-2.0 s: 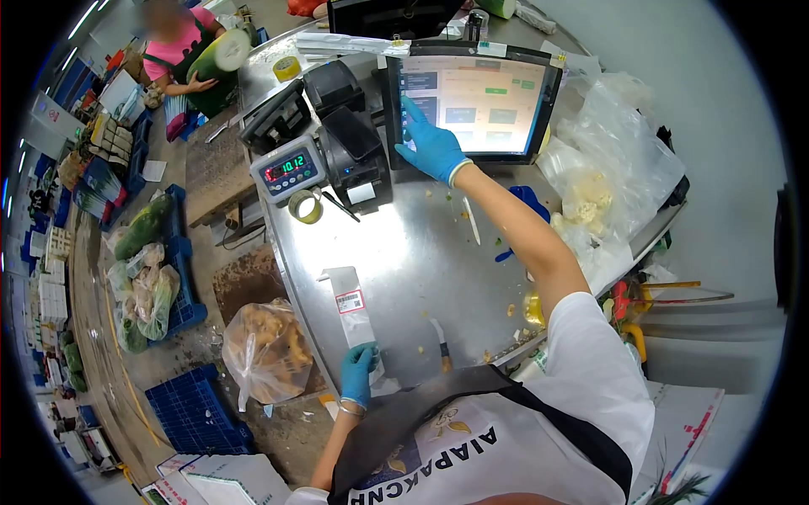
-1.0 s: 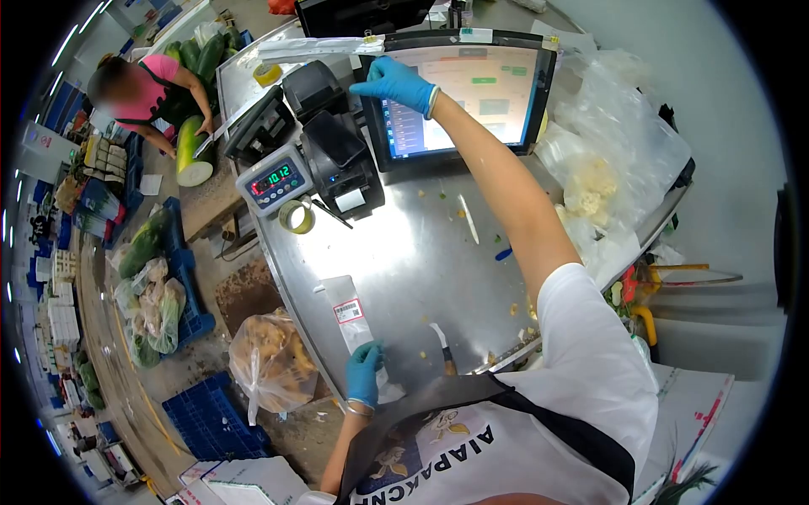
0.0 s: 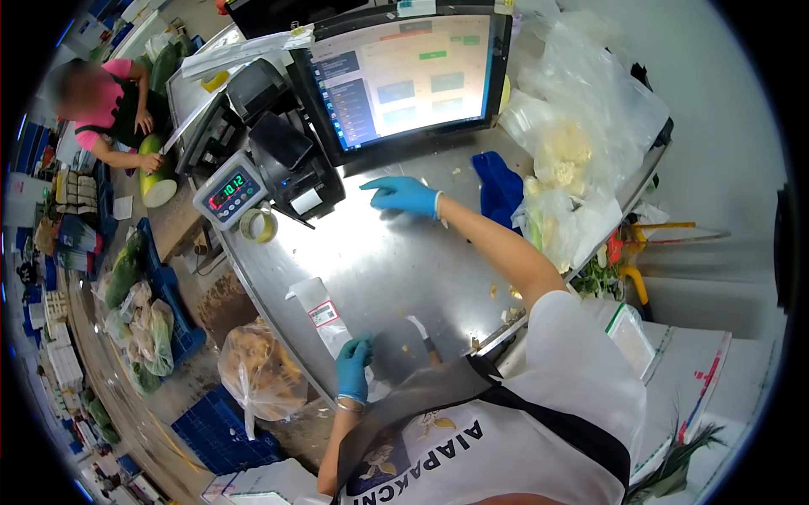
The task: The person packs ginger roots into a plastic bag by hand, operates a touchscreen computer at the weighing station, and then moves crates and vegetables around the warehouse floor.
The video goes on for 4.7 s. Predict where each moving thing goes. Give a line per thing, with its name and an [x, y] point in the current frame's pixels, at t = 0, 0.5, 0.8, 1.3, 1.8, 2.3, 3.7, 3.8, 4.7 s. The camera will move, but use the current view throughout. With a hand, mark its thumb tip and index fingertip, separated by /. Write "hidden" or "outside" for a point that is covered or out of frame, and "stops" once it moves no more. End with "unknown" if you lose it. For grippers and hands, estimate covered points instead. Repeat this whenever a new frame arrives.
left hand: [363, 343]/[368, 338] [372, 336]/[376, 330] [366, 339]/[370, 334] [373, 330]/[378, 326] stops
right hand: [375, 200]/[366, 194] [410, 43]/[386, 48] [396, 127]/[404, 124] [437, 45]/[459, 53] [438, 49]/[459, 57] [435, 87]/[463, 50] [423, 87]/[440, 79] [426, 68]/[446, 66] [439, 53]/[455, 64]

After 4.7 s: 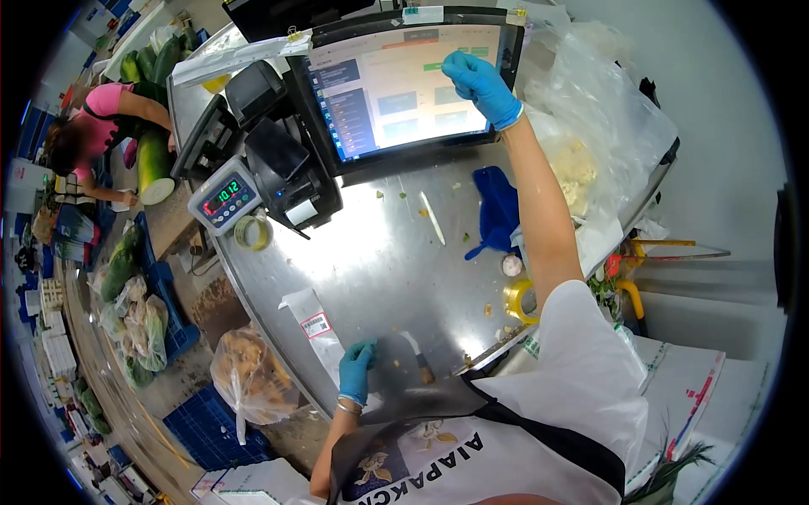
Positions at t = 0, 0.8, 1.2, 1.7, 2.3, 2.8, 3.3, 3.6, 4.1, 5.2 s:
left hand: [369, 347]/[373, 342] [370, 347]/[375, 342] [366, 350]/[371, 345] [366, 348]/[371, 342] [364, 349]/[368, 343] [365, 347]/[370, 342] [370, 350]/[375, 344] [367, 353]/[372, 348] [371, 350]/[377, 345] [253, 147]/[261, 137]
right hand: [444, 67]/[462, 79] [357, 210]/[376, 199] [339, 205]/[359, 192] [336, 207]/[359, 200] [315, 188]/[339, 180] [315, 206]/[334, 192] [338, 247]/[353, 239] [387, 214]/[384, 199] [352, 166]/[341, 140] [286, 25]/[292, 22]

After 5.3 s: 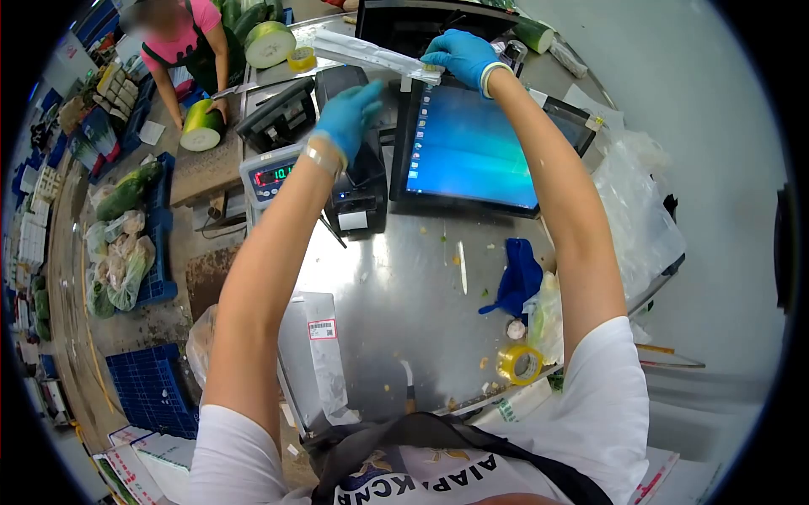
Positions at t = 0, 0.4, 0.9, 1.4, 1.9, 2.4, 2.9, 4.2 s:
bundle of long white paper slips: [372, 53] [374, 44] [397, 33] [406, 38] [408, 40] [406, 37] [399, 24] [393, 22]
left hand: [377, 83]/[377, 87] [395, 52]/[394, 55] [404, 43]/[397, 38] [411, 38]/[407, 35] [413, 58]/[402, 49] [412, 58]/[404, 56] [412, 55]/[404, 54] [408, 59]/[398, 48]

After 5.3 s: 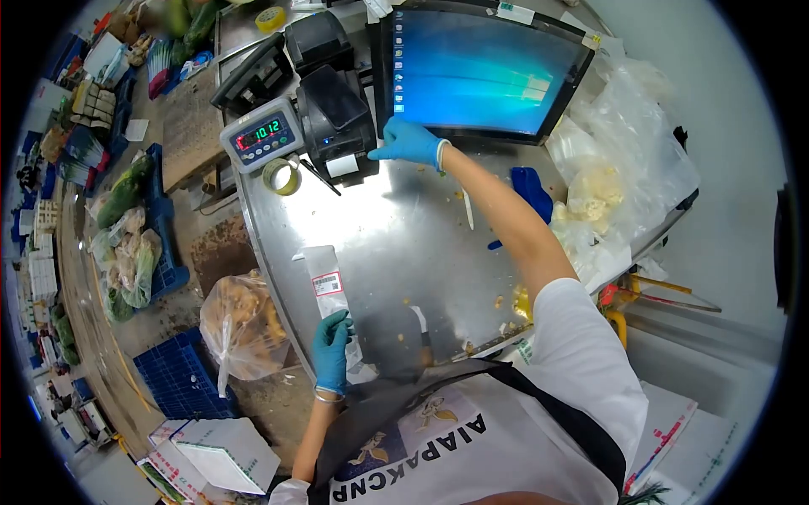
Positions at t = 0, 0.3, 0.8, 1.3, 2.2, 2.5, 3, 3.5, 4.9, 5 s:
left hand: [345, 326]/[344, 314] [362, 319]/[363, 306] [369, 317]/[371, 307] [370, 320]/[372, 308] [374, 320]/[376, 308] [377, 319]/[379, 307] [385, 319]/[388, 308] [389, 315]/[389, 306] [381, 319]/[383, 308] [382, 318]/[384, 308]
right hand: [372, 156]/[394, 146] [377, 153]/[399, 144] [393, 178]/[413, 169] [389, 170]/[409, 161] [384, 177]/[405, 167] [401, 176]/[422, 170] [496, 89]/[518, 91] [517, 76]/[537, 86] [389, 102]/[415, 89] [393, 112]/[416, 98]

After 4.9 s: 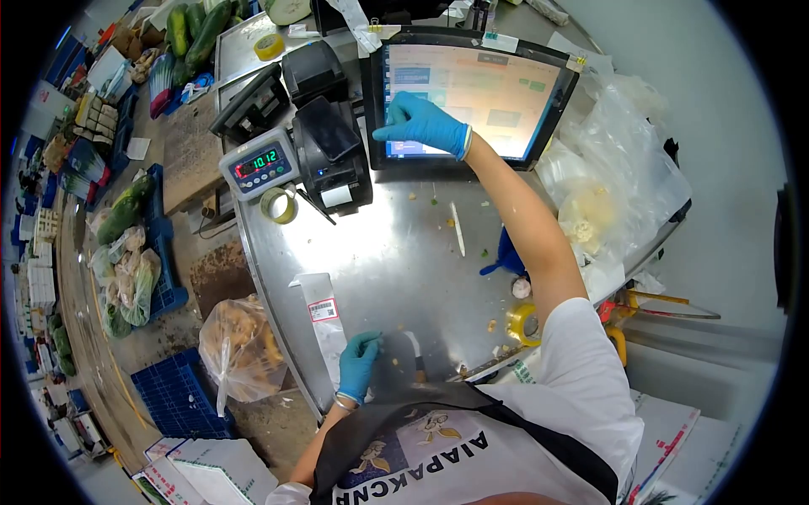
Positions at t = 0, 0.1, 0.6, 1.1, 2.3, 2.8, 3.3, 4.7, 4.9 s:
red and white barcode label: [322, 309] [322, 309] [322, 309] [322, 309] [322, 309] [322, 309] [322, 309] [322, 309] [332, 329]
white label backing strip: [330, 335] [330, 335] [330, 335] [330, 335] [330, 335] [330, 335] [330, 335] [335, 348] [336, 364]
left hand: [375, 345]/[377, 334] [375, 343]/[378, 334] [376, 345]/[378, 335] [380, 344]/[382, 335] [410, 327]/[408, 321] [410, 327]/[409, 322] [413, 327]/[411, 321] [324, 328]/[313, 324] [332, 344]/[332, 340]
right hand: [378, 137]/[403, 124] [382, 146]/[405, 132] [423, 129]/[449, 124] [498, 104]/[509, 114] [406, 149]/[428, 139] [404, 116]/[428, 109] [504, 111]/[522, 120] [338, 332]/[334, 314] [325, 354]/[319, 337]

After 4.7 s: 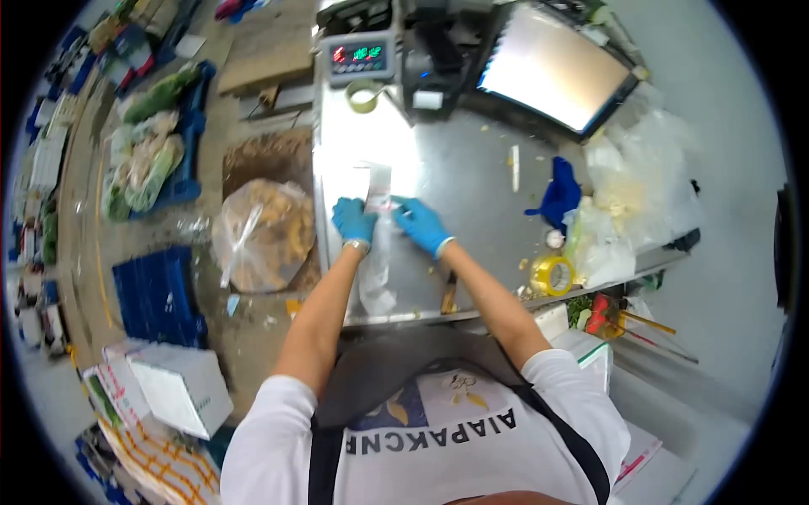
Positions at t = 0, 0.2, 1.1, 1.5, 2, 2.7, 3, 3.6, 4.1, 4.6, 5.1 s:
clear plastic bag of ginger: [263, 235] [263, 235] [263, 235] [263, 235] [260, 233] [263, 238] [258, 238] [262, 240] [201, 286] [141, 199] [126, 157]
red and white barcode label: [379, 205] [385, 214] [390, 242] [458, 180] [285, 164] [279, 218] [270, 216] hidden hidden hidden hidden
white label backing strip: [377, 240] [382, 248] [380, 270] [395, 244] [396, 258] [396, 258] [396, 258] [396, 258] hidden hidden hidden
left hand: [373, 215]/[363, 209] [380, 228]/[380, 226] [380, 253]/[382, 244] [378, 251]/[380, 242] [230, 261]/[221, 242] [240, 295]/[235, 281] [231, 295]/[237, 294] [206, 395]/[206, 392] [189, 395]/[193, 393] [153, 360]/[157, 360] [139, 330]/[144, 330]
right hand: [396, 213]/[395, 198] [384, 224]/[382, 207] [387, 248]/[390, 242] [466, 178]/[460, 188] [279, 162]/[282, 160] [250, 240]/[260, 211] [241, 287]/[227, 273] [233, 228]/[229, 237] [144, 263]/[144, 275] [102, 178]/[102, 181] [128, 183]/[129, 180]

